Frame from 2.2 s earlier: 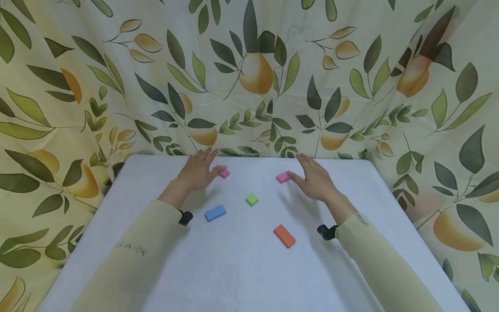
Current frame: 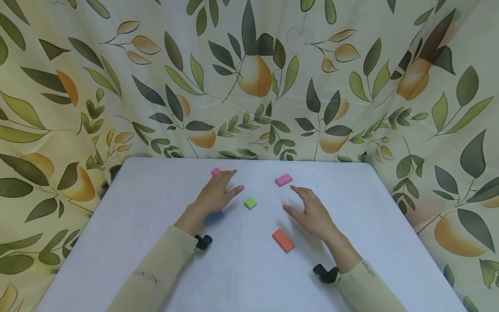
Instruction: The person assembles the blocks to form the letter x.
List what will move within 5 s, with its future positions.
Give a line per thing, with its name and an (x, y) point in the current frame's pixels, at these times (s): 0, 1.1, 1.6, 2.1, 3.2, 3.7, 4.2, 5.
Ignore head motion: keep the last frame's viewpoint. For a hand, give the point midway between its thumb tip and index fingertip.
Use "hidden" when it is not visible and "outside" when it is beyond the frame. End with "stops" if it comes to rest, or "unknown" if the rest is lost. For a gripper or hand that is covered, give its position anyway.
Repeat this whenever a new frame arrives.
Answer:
left hand: (249, 178) (257, 190) (260, 195) (262, 197) (264, 202) stops
right hand: (296, 196) (292, 213) (292, 219) (291, 223) (290, 232) (290, 234) stops

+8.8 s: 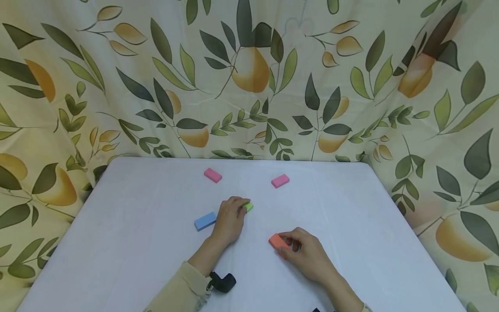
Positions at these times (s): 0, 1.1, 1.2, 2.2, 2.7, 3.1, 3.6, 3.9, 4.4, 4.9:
orange rectangular block: (278, 243) (278, 242) (278, 241) (275, 238) (274, 238) (273, 237) (272, 235) (272, 234) stops
right hand: (286, 244) (287, 244) (286, 243) (282, 239) (282, 238) (282, 237) (280, 234) (280, 234) stops

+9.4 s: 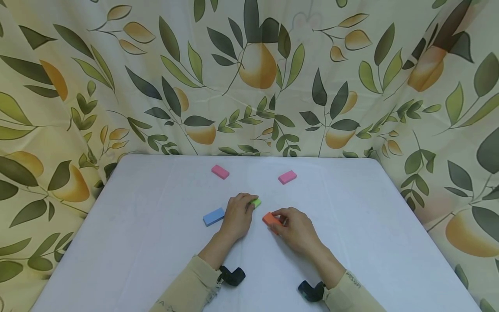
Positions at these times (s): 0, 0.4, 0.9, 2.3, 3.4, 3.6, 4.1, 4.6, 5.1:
orange rectangular block: (271, 221) (271, 219) (271, 218) (268, 216) (266, 214) stops
right hand: (280, 220) (280, 220) (279, 218) (277, 215) (274, 213) stops

